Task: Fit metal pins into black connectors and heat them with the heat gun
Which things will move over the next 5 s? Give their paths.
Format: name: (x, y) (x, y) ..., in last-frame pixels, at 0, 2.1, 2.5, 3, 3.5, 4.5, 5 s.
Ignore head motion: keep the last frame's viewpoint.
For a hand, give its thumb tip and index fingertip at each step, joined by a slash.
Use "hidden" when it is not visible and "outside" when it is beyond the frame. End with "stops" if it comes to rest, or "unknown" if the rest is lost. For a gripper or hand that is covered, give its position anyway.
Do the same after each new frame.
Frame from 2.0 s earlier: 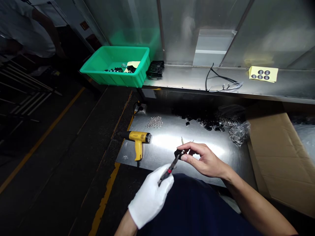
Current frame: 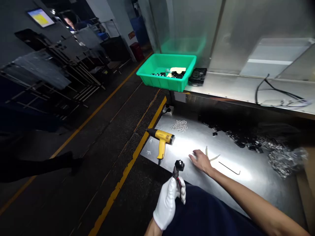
yellow heat gun: (162, 138) (246, 151) (244, 153) (243, 154) stops
red and black handled pliers: (177, 179) (167, 194) (165, 196) stops
black square connector: (180, 165) (173, 178) (172, 180) stops
left hand: (173, 177)/(185, 187) (165, 174)/(170, 202) (164, 176)/(165, 214) (163, 178)/(163, 214) (166, 178)/(166, 215) (166, 177)/(166, 215) (163, 180)/(167, 217)
right hand: (190, 156)/(192, 152) (264, 179)/(257, 182) (263, 181)/(255, 184) (263, 182)/(255, 184) (263, 182)/(254, 185) stops

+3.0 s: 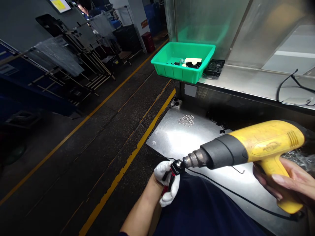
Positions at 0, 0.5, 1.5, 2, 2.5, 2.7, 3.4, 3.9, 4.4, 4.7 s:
left hand: (169, 164)/(168, 195) (172, 164)/(170, 196) (172, 164)/(170, 196) (170, 165)/(171, 197) (171, 163)/(173, 195) (171, 163)/(174, 195) (171, 163)/(174, 194) (171, 161)/(175, 190) stops

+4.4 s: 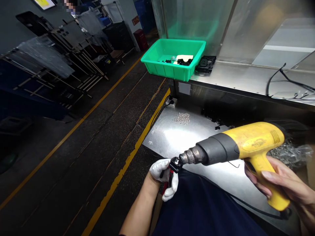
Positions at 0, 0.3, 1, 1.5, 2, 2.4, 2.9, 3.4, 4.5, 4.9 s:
yellow heat gun: (247, 145) (246, 145) (262, 145) (263, 145) (261, 144) (261, 143) (261, 143) (260, 143) stops
red and black handled pliers: (169, 176) (169, 177) (167, 148) (171, 146) stops
black square connector: (176, 164) (176, 164) (170, 134) (175, 131) stops
left hand: (166, 162)/(170, 188) (166, 163)/(170, 188) (171, 150)/(172, 147) (174, 146)/(169, 142) (175, 146)/(169, 142) (176, 146)/(169, 143) (174, 146)/(169, 142) (174, 146)/(170, 142) (173, 149)/(174, 146) (173, 149)/(177, 148)
right hand: (262, 171)/(252, 174) (263, 172)/(252, 175) (260, 172)/(251, 163) stops

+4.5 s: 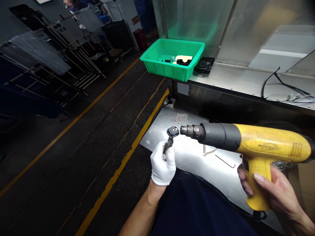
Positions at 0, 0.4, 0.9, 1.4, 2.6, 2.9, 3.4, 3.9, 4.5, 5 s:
yellow heat gun: (255, 144) (254, 145) (257, 144) (258, 144) (258, 145) (258, 145) (255, 146) (197, 135) (168, 134) (165, 130)
red and black handled pliers: (168, 145) (170, 145) (167, 144) (171, 143) (170, 143) (170, 143) (168, 144) (152, 150) (131, 152) (148, 146)
black square connector: (173, 132) (173, 132) (171, 131) (174, 130) (174, 131) (173, 131) (171, 132) (156, 136) (136, 140) (150, 137)
left hand: (171, 148)/(172, 145) (170, 149)/(175, 147) (171, 145)/(165, 140) (174, 144)/(164, 139) (173, 145)/(164, 141) (173, 145)/(164, 141) (171, 146)/(162, 141) (153, 152)/(155, 148) (131, 152)/(136, 149) (149, 147)/(153, 147)
right hand: (255, 173)/(246, 165) (255, 173)/(246, 165) (257, 174)/(247, 166) (257, 174)/(246, 164) (257, 175)/(246, 166) (257, 175)/(246, 166) (254, 177)/(244, 167) (192, 146)/(194, 148) (164, 142)/(168, 142) (184, 148)/(188, 146)

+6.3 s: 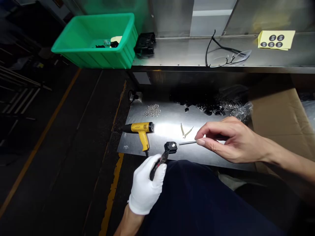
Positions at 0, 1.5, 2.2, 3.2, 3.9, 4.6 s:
red and black handled pliers: (161, 162) (163, 157) (161, 157) (158, 155) (160, 160) (161, 163)
black square connector: (171, 147) (175, 145) (174, 146) (169, 141) (174, 148) (174, 151)
left hand: (162, 164)/(163, 157) (164, 159)/(162, 151) (163, 159)/(162, 154) (160, 157)/(160, 152) (161, 162)/(161, 159) (163, 165)/(163, 161)

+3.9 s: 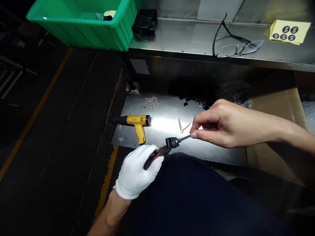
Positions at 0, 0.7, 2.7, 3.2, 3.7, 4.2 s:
red and black handled pliers: (157, 154) (158, 157) hidden (153, 141) stops
black square connector: (172, 142) (173, 145) hidden (160, 124) (159, 124) (158, 127)
metal hex key: (195, 134) (195, 134) (177, 125) (188, 118) (184, 118) (180, 120)
right hand: (198, 136)/(194, 139) (195, 139)/(197, 140) (178, 129)/(177, 133) (187, 122)/(186, 123) (185, 122)/(185, 124) (181, 119)/(182, 126)

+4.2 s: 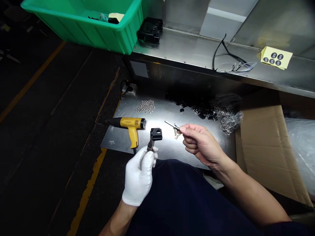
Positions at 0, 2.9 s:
red and black handled pliers: (150, 147) (175, 142)
metal hex key: (180, 129) (195, 144)
left hand: (151, 151)/(158, 152) (177, 150)/(177, 146)
right hand: (180, 128)/(181, 135) (196, 143)/(193, 146)

